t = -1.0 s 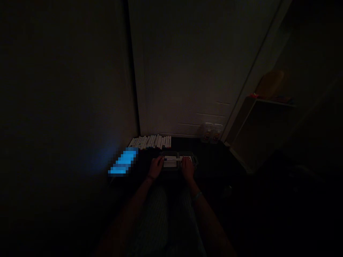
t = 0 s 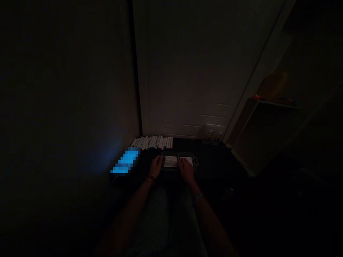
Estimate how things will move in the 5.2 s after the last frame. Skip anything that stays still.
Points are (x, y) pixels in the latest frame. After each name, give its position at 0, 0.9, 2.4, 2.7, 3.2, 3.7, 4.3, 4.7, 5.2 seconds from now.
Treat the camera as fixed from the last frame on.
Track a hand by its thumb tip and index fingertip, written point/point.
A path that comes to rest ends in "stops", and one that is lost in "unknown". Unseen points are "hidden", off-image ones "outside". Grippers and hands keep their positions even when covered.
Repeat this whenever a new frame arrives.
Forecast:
white marker pen: (173, 161) (181, 158) (173, 154) (172, 155) (170, 159) (169, 163) stops
left hand: (162, 159)/(164, 158) (166, 160)/(168, 163) (166, 161)/(168, 160) (165, 160)/(167, 159) (160, 159)/(161, 155) (165, 162)/(167, 158) (169, 163)/(168, 158) stops
right hand: (180, 162)/(179, 162) (184, 160)/(182, 163) (170, 155)/(169, 157) (182, 148)/(178, 148) (176, 146)/(174, 150) (171, 151)/(170, 152) (169, 154)/(169, 152) (168, 155)/(168, 154) (168, 157)/(169, 153)

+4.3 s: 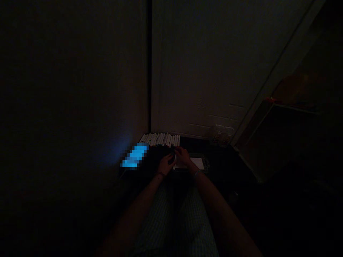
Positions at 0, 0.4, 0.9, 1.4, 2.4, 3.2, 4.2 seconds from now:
right hand: (176, 152)/(176, 150) (175, 153)/(175, 152) (175, 155)/(177, 151) (175, 154)/(177, 152) (177, 154)/(178, 151) (177, 155)/(180, 151) (197, 156)/(193, 152)

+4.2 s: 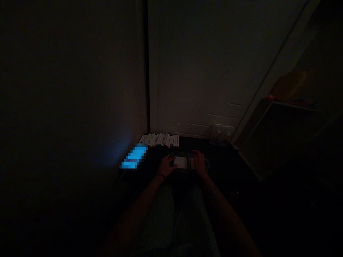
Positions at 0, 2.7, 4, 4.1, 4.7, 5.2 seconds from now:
white marker pen: hidden (145, 132) (175, 160) stops
left hand: (176, 165)/(176, 158) (147, 136)/(144, 137) (173, 160)/(173, 159) (173, 160)/(173, 159) (172, 159)/(173, 159) (170, 157)/(172, 159)
right hand: (196, 155)/(193, 151) (197, 171)/(195, 167) (186, 159)/(184, 158) stops

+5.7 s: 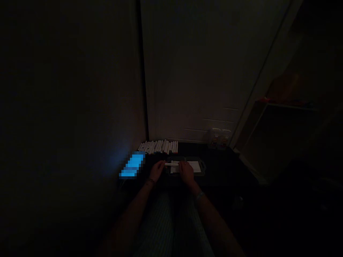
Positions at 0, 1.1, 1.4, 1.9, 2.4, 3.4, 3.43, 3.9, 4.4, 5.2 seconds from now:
left hand: (166, 162)/(167, 164) (173, 169)/(171, 164) (169, 165)/(170, 164) (173, 171)/(171, 165) (167, 164)/(169, 164) stops

